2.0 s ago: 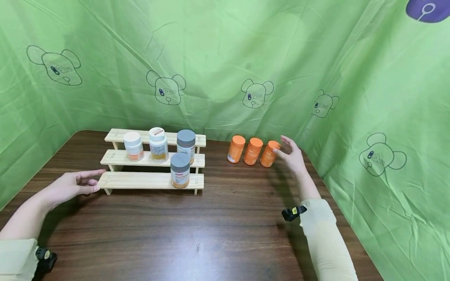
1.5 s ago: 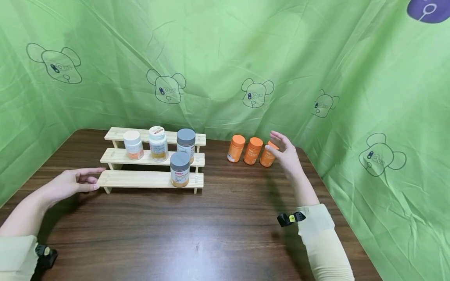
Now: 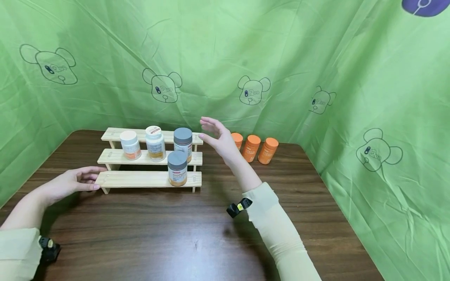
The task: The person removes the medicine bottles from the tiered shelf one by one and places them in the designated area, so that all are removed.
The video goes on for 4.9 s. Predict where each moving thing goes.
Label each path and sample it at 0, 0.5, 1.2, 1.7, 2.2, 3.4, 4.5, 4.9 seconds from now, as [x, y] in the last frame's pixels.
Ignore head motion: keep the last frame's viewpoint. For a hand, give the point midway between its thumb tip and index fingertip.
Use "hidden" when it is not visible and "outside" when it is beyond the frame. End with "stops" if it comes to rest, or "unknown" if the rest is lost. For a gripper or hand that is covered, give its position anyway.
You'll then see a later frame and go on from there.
gray-capped medicine bottle: [183, 144] [183, 144] [183, 144] [193, 144] [204, 145] [229, 158] [235, 162] [235, 162]
right hand: [199, 126] [185, 129] [179, 133] [190, 130] [202, 132] [229, 148] [236, 153] [236, 153]

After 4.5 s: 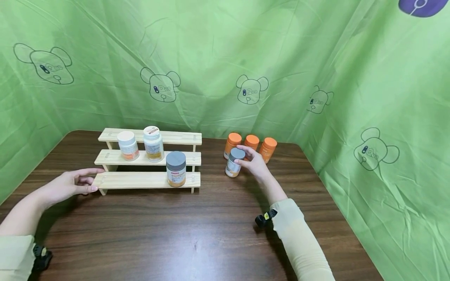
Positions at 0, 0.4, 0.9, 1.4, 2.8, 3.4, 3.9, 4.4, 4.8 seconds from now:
right hand: [234, 153] [235, 153] [240, 147] [238, 139] [186, 122] [158, 124] [146, 130] [148, 133] [149, 132]

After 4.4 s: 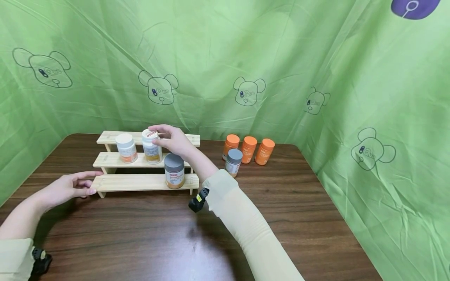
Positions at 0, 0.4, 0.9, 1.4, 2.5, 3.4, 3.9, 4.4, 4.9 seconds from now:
white bottle with blue and yellow label: [152, 145] [152, 145] [154, 142] [169, 134] [211, 136] [246, 145] [255, 149] [257, 156] [251, 163]
right hand: [146, 135] [147, 134] [151, 128] [167, 121] [213, 122] [251, 134] [262, 140] [263, 148] [256, 156]

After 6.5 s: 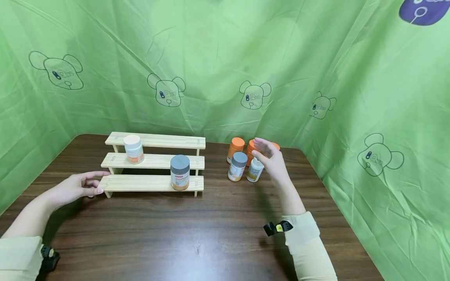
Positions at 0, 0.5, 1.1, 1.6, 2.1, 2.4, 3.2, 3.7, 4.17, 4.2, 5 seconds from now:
small white bottle with orange label: [134, 149] [134, 149] [134, 149] [134, 149] [134, 149] [134, 149] [134, 149] [134, 149] [134, 149] [133, 149] [133, 139]
right hand: [253, 144] [230, 134] [196, 124] [164, 122] [138, 123] [127, 126] [123, 135] [126, 140] [127, 141] [127, 141] [126, 130]

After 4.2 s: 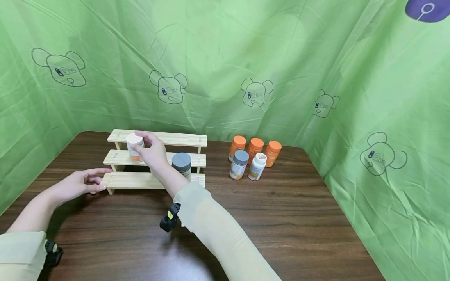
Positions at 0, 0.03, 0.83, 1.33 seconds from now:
small white bottle with orange label: [136, 147] [135, 147] [135, 137] [149, 129]
right hand: [129, 139] [129, 139] [128, 128] [142, 117]

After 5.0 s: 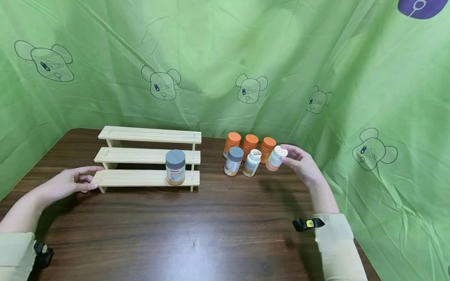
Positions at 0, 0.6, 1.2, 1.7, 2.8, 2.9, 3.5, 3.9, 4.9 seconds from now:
small white bottle with orange label: [276, 158] [273, 164] [269, 167] stops
right hand: [281, 153] [278, 158] [272, 162] [273, 162] [275, 144] [274, 143] [257, 138] [239, 137] [188, 149]

